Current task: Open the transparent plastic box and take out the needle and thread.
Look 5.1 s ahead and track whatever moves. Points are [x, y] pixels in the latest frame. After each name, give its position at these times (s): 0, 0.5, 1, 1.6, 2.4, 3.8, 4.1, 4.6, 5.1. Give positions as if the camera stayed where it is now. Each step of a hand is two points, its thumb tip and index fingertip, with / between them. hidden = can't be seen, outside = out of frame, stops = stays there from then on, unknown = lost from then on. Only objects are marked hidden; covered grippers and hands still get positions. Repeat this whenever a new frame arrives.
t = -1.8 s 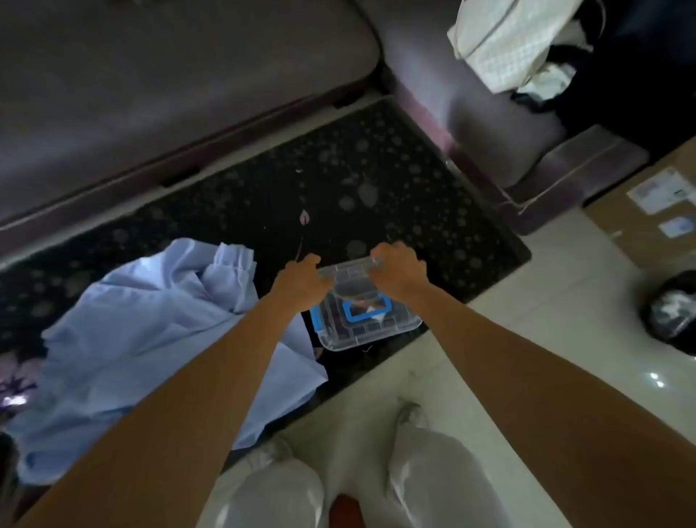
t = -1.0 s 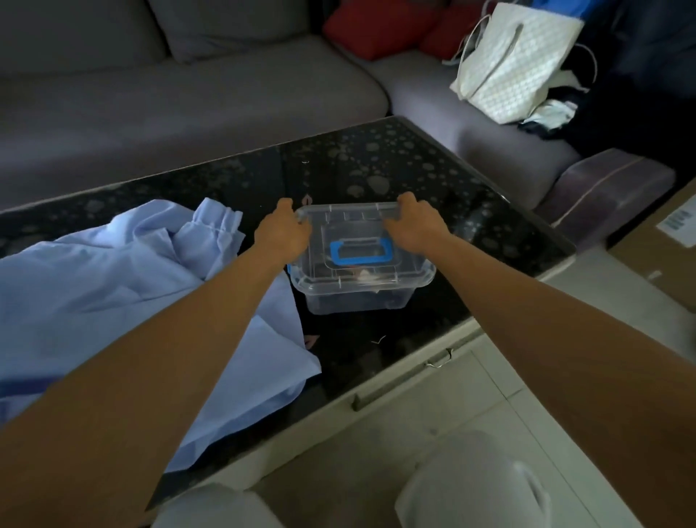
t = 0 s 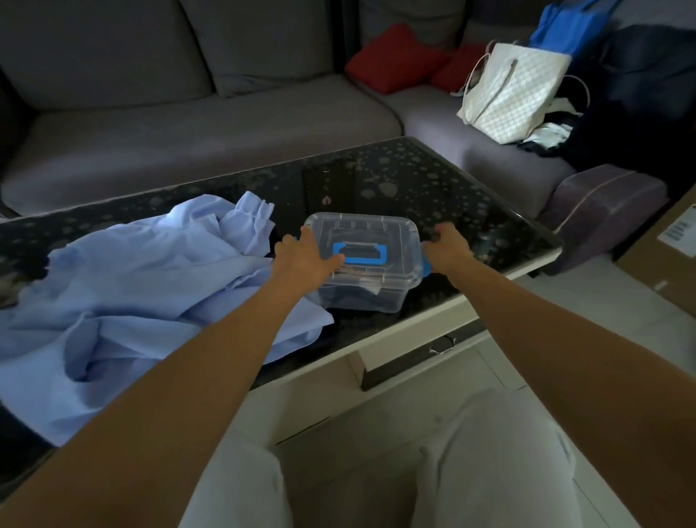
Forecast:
transparent plastic box with blue latches: [362, 281] [360, 271] [354, 267] [362, 247] [366, 248] [372, 262] stops
transparent lid with blue handle: [361, 250] [362, 238] [354, 224] [461, 238] [438, 245] stops
spool of white thread: [370, 285] [370, 285] [370, 285] [370, 285] [370, 285] [370, 285] [370, 285] [370, 285] [373, 302]
left hand: [340, 253]/[307, 229] [335, 233]/[313, 221] [349, 266]/[358, 269] [365, 252]/[345, 245] [400, 286]/[399, 272] [220, 340]/[212, 338] [214, 318]/[209, 333] [338, 251]/[326, 229] [347, 258]/[339, 241]
right hand: [421, 247]/[425, 238] [384, 276]/[382, 255] [358, 254]/[370, 247] [512, 226]/[495, 237] [400, 240]/[393, 244] [275, 286]/[283, 284] [287, 307]/[282, 287] [381, 278]/[379, 279] [373, 288]/[377, 288]

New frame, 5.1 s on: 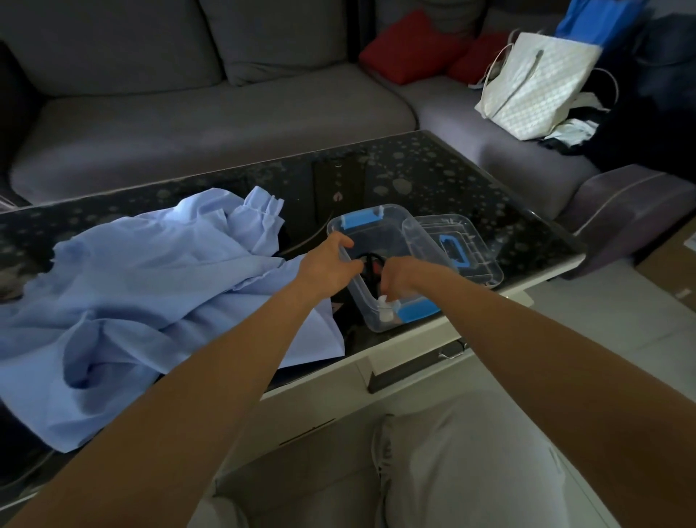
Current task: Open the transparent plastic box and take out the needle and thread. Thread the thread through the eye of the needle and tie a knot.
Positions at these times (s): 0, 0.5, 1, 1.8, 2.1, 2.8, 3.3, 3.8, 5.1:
transparent plastic box with blue latches: [386, 265] [388, 270] [389, 270] [387, 263] [386, 253] [385, 225] [388, 214] stops
transparent lid with blue handle: [454, 251] [454, 251] [454, 251] [451, 251] [456, 251] [479, 269] [446, 338] [377, 341] [336, 306]
spool of white thread: [384, 305] [375, 255] [367, 252] [356, 261] [352, 252] [367, 249] [363, 354] [278, 359] [309, 317]
sewing needle: hidden hidden hidden hidden [448, 289] [470, 285] [444, 382] [362, 384] hidden
left hand: [360, 261]/[351, 242] [363, 247]/[352, 232] [367, 251]/[359, 243] [381, 262]/[354, 268] [373, 274]/[349, 266] [386, 248]/[357, 251] [366, 351]/[340, 328] [295, 351]/[270, 345] [312, 310]/[302, 302]
right hand: [385, 293]/[389, 293] [379, 242]/[385, 249] [382, 254]/[384, 252] [461, 270]/[462, 275] [448, 297]/[447, 288] [461, 301]/[465, 301] [451, 403]/[457, 402] [357, 398]/[359, 396] [351, 309]/[352, 310]

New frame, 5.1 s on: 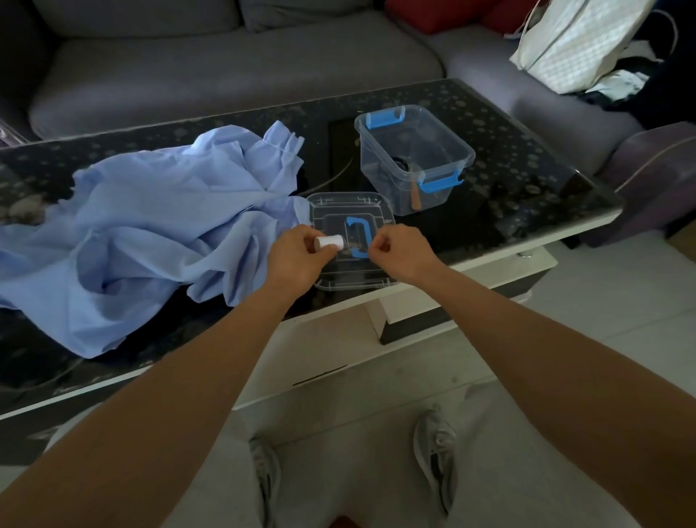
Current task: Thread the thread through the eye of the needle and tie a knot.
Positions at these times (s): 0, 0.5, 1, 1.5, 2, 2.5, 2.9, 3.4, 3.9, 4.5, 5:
spool of white thread: [331, 243] [339, 237] [346, 229] [347, 244] [354, 258] [363, 275] stops
sewing needle: hidden hidden hidden hidden hidden hidden hidden [357, 243] [356, 245] [349, 230] [349, 235]
left hand: [332, 243]/[321, 237] [339, 241]/[332, 233] [344, 235]/[337, 233] [345, 246]/[331, 247] [350, 232]/[345, 216] [359, 234]/[354, 223] [365, 247]/[362, 228] [341, 241]/[339, 234] [347, 240]/[349, 239] [341, 229]/[340, 222] [350, 240]/[350, 228]
right hand: [371, 247]/[372, 248] [353, 237]/[350, 238] [351, 243]/[353, 249] [378, 216]/[376, 218] [372, 222]/[370, 227] [368, 254]/[372, 255] [369, 256]/[375, 257] [365, 243]/[370, 246] [358, 245]/[362, 250] [368, 226]/[359, 235] [371, 234]/[359, 221]

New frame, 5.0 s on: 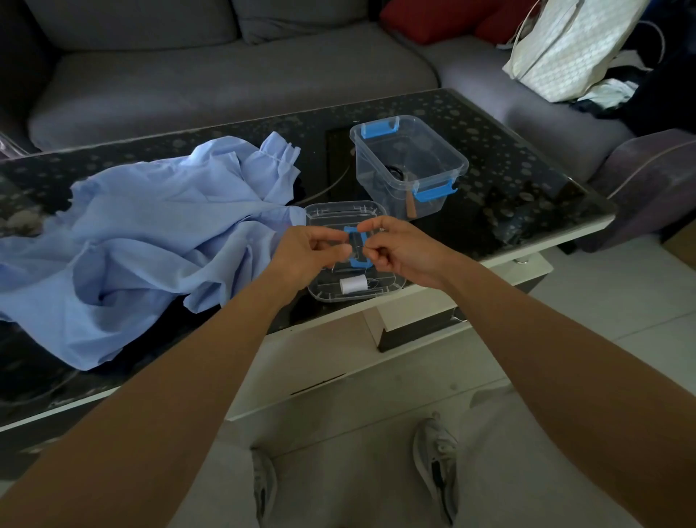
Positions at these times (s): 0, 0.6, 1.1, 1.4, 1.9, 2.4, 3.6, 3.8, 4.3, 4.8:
left hand: [345, 249]/[345, 237] [338, 247]/[339, 244] [331, 243]/[332, 240] [334, 241]/[334, 232] [340, 243]/[342, 242] [346, 252]/[348, 247] [341, 251]/[342, 248] stops
right hand: [366, 243]/[355, 231] [351, 253]/[350, 251] [359, 239]/[354, 239] [354, 242]/[351, 246] [351, 247]/[349, 250] [360, 230]/[354, 230] [359, 238]/[360, 240] stops

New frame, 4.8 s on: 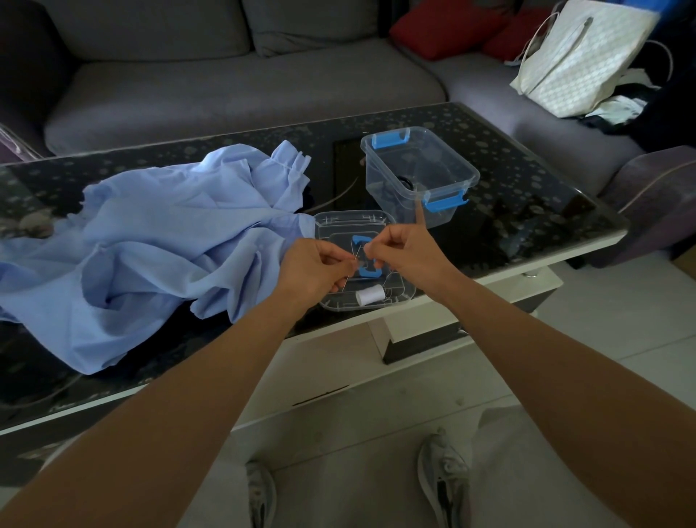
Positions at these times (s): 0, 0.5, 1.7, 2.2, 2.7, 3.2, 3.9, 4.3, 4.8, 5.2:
sewing needle: [357, 265] [357, 265] [356, 272] [361, 288] [370, 281] [369, 293] [367, 246] [393, 209] [393, 208] [383, 206]
left hand: [354, 261]/[354, 260] [354, 264]/[355, 262] [354, 252]/[354, 251] [336, 236]/[344, 241] [327, 230]/[336, 231] [320, 220]/[328, 223] [331, 240]/[334, 246] [302, 241]/[296, 238] [300, 244]/[299, 236] [364, 247]/[362, 230]
right hand: [369, 248]/[369, 250] [368, 249]/[369, 252] [363, 253]/[360, 259] [364, 265]/[360, 271] [368, 263]/[365, 249] [365, 278]/[358, 260] [373, 242]/[364, 240] [386, 228]/[376, 230] [387, 228]/[378, 228] [378, 230]/[369, 230]

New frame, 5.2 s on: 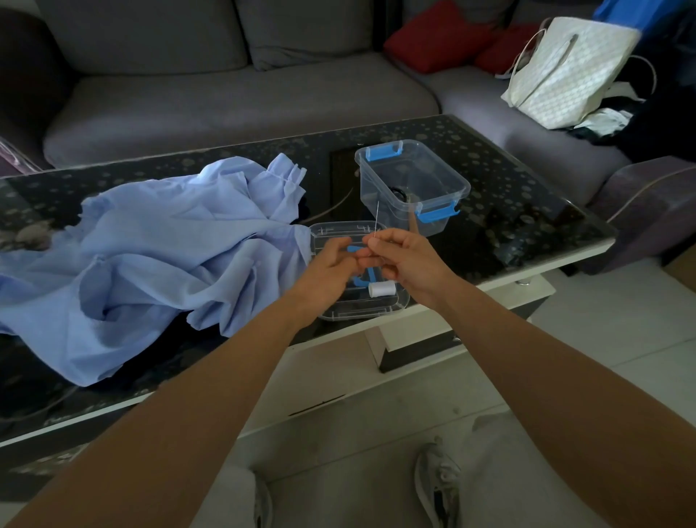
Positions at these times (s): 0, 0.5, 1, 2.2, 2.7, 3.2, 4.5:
sewing needle: [376, 218] [400, 218] [376, 217] [377, 212] [400, 199] [392, 202] [348, 222]
left hand: [358, 257]/[356, 241] [277, 234]/[287, 235] [347, 239]/[343, 213] [351, 243]/[361, 249] [300, 251]/[304, 263] [309, 262]/[300, 255] [349, 239]/[356, 237]
right hand: [372, 241]/[363, 241] [390, 236]/[384, 236] [373, 239]/[367, 241] [376, 238]/[369, 237] [387, 220]/[379, 217] [384, 225]/[375, 224] [361, 246]/[355, 251]

